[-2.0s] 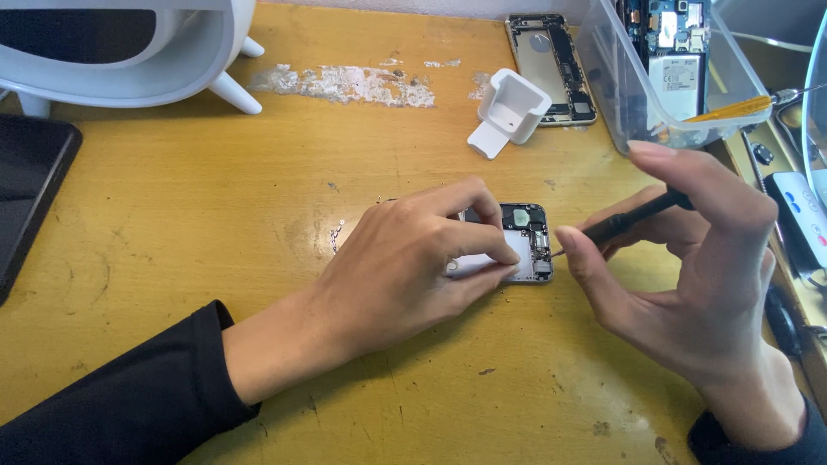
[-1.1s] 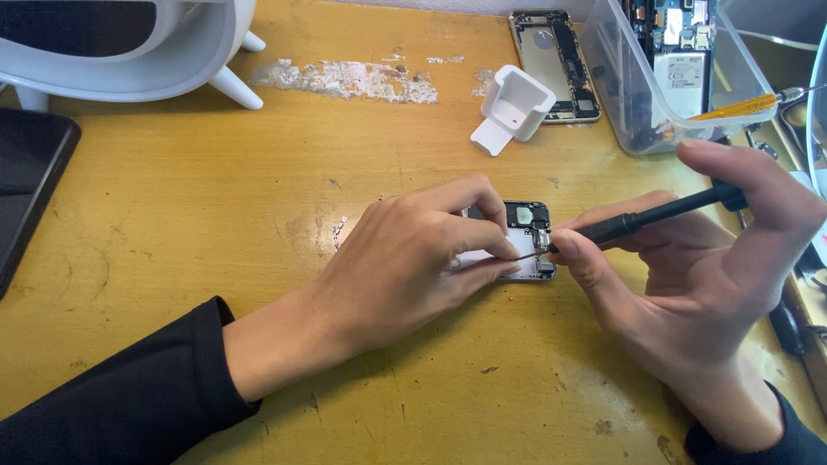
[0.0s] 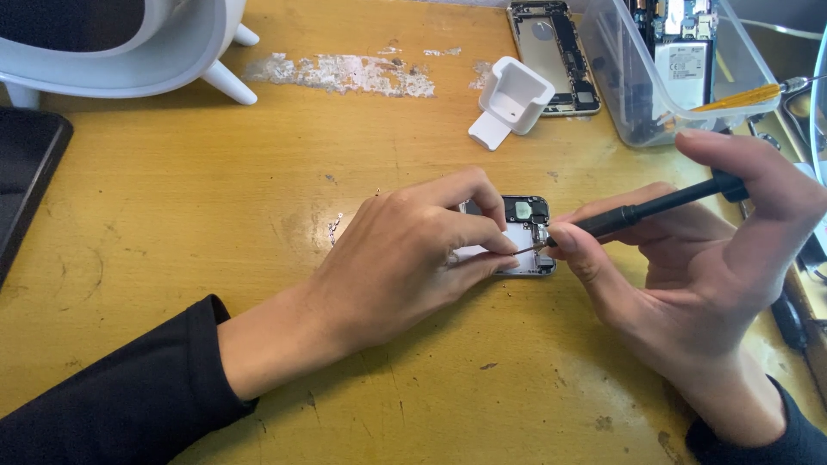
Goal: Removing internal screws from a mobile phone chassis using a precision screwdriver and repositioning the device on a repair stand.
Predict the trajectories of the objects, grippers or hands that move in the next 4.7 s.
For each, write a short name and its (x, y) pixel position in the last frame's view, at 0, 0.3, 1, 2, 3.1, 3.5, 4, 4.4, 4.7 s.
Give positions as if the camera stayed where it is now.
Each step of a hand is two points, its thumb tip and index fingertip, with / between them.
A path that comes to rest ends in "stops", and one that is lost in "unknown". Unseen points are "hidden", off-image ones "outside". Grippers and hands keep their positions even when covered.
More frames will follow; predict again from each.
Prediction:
right hand: (559, 228)/(700, 140) (559, 228)/(697, 142) (579, 212)/(704, 140) (561, 227)/(672, 156) (573, 217)/(689, 152) (566, 216)/(702, 154) stops

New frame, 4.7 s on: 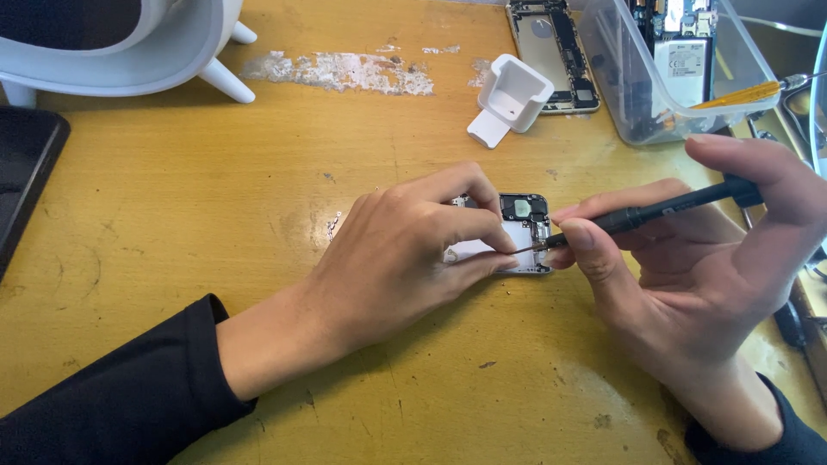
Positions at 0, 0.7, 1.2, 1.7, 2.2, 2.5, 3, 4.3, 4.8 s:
black precision screwdriver: (641, 216) (668, 218) (643, 223) (628, 222) (618, 229) (611, 231) (713, 122) (625, 122) (558, 204)
open silver phone chassis: (513, 232) (515, 232) (514, 232) (514, 232) (514, 232) (514, 233) (484, 234) (433, 121) (436, 117)
white plastic phone stand: (510, 97) (510, 97) (510, 97) (510, 97) (510, 97) (510, 97) (510, 97) hidden (464, 222)
left hand: (513, 263)/(501, 252) (513, 265)/(498, 248) (509, 263)/(496, 249) (510, 260)/(497, 248) (513, 262)/(498, 251) (511, 261)/(497, 251) (480, 219)/(462, 194) (386, 81)/(357, 102) (388, 89)/(362, 92)
right hand: (562, 215)/(699, 152) (599, 198)/(707, 146) (574, 217)/(671, 157) (588, 231)/(646, 171) (543, 244)/(626, 180) (561, 236)/(618, 181) (662, 146)/(614, 142) (560, 138)/(564, 110) (498, 238)/(512, 211)

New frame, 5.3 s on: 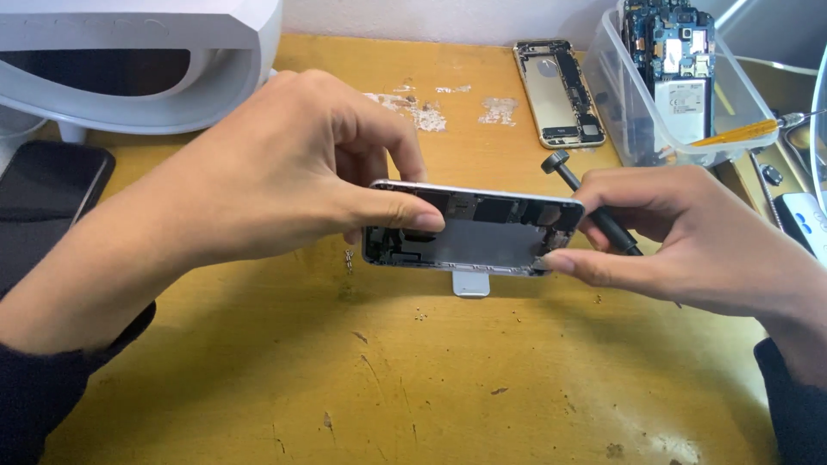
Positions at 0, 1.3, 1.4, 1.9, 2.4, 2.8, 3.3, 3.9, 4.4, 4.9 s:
black precision screwdriver: (607, 225) (658, 221) (656, 222) (660, 216) (685, 219) (539, 322) (602, 258) (570, 240) (569, 245) (568, 249)
open silver phone chassis: (470, 230) (500, 252) stops
left hand: (442, 231)/(399, 227) (343, 281)/(336, 261) (346, 275)/(329, 257) (345, 253)/(331, 280) (321, 278)/(310, 300) (364, 328)/(362, 343) (406, 312)/(423, 317) (388, 303)/(412, 311) (387, 306)/(407, 312) (390, 314)/(412, 313)
right hand: (553, 268)/(590, 269) (606, 280)/(590, 252) (607, 283)/(589, 253) (609, 274)/(591, 244) (583, 262)/(583, 221) (471, 338)/(451, 321) (539, 292)/(527, 287) (554, 284)/(551, 288) (555, 288)/(556, 291) (543, 294)/(547, 292)

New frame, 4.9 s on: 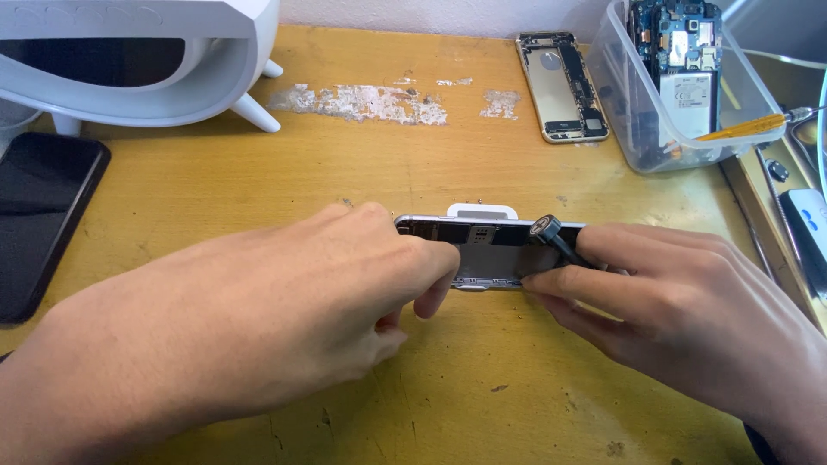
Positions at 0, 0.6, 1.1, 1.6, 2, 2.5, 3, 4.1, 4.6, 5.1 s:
black precision screwdriver: (566, 249) (550, 259) (556, 257) (557, 259) (559, 259) (563, 283) (562, 337) (547, 271) (538, 276) (547, 272)
left hand: (383, 316)/(406, 315) (381, 319)/(407, 316) (381, 319)/(407, 316) (381, 319)/(401, 318) (385, 321)/(407, 319) (429, 316)/(447, 310) (452, 321)/(456, 302) (421, 310)/(430, 288) (416, 320)/(410, 304) (408, 319)/(409, 305)
right hand: (541, 295)/(544, 293) (534, 296)/(551, 305) (534, 295)/(559, 303) (534, 293)/(565, 309) (535, 294)/(557, 304) (506, 328)/(517, 320) (512, 342)/(482, 311) (511, 298)/(509, 288) (513, 290)/(513, 290) (513, 292)/(510, 286)

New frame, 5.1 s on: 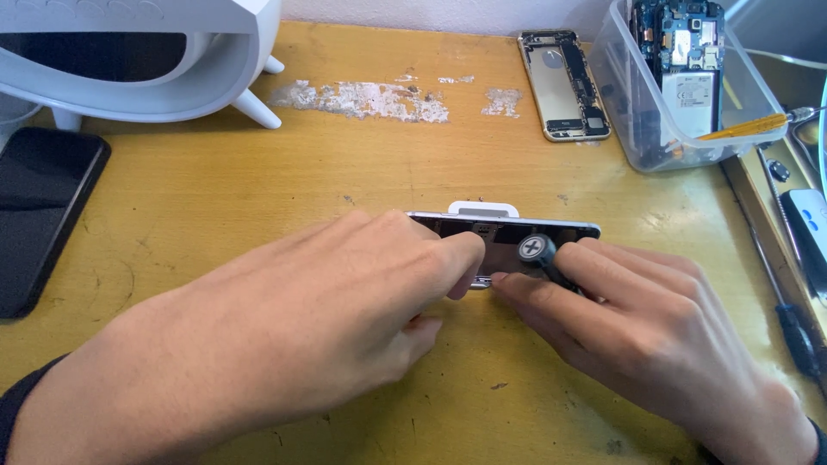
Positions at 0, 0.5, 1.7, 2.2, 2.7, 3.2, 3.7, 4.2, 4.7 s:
black precision screwdriver: (552, 269) (663, 252) (721, 235) (721, 228) (712, 238) (696, 241) (702, 254) (664, 275) (663, 275)
left hand: (412, 315)/(413, 301) (537, 316)/(502, 315) (536, 339)/(525, 294) (522, 317)/(495, 313) (522, 311)/(493, 318) (529, 346)/(504, 360) (549, 345)/(503, 345) (547, 336)/(512, 341) (541, 333)/(515, 342)
right hand: (518, 288)/(515, 282) (602, 272)/(691, 168) (620, 230)/(655, 224) (618, 229)/(805, 133) (633, 236)/(786, 150) (634, 236)/(749, 160) (635, 252)/(775, 152) (592, 287)/(727, 182) (593, 287)/(728, 182)

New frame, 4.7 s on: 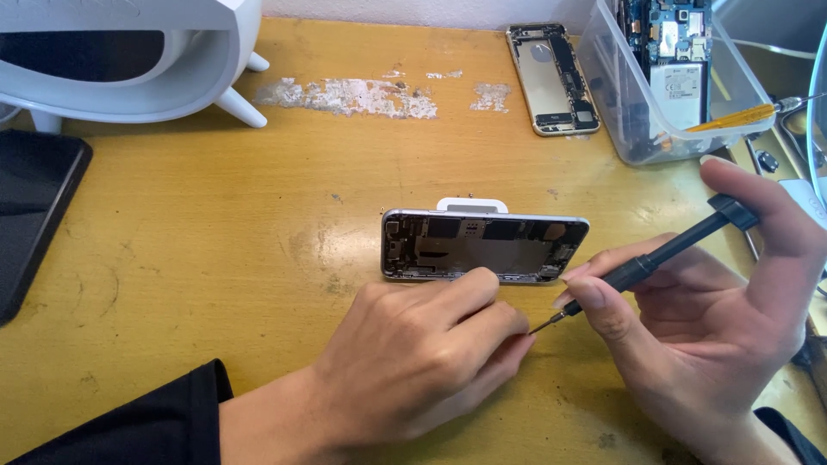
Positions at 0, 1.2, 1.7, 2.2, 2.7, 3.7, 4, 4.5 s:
black precision screwdriver: (646, 265) (641, 270) (639, 284) (638, 283) (661, 274) (627, 253) (620, 244) (584, 216)
open silver phone chassis: (483, 247) (483, 247) (483, 247) (483, 247) (483, 247) (505, 256) stops
left hand: (527, 326)/(500, 336) (519, 329)/(498, 343) (517, 331)/(497, 340) (514, 332)/(497, 336) (509, 323)/(482, 329) (509, 303)/(480, 326) (512, 301)/(481, 321) (510, 300)/(485, 317)
right hand: (577, 278)/(708, 169) (569, 280)/(706, 172) (554, 292)/(707, 194) (552, 289)/(704, 195) (571, 272)/(738, 188) (553, 265)/(690, 205) (576, 253)/(674, 189) (592, 194)/(614, 131)

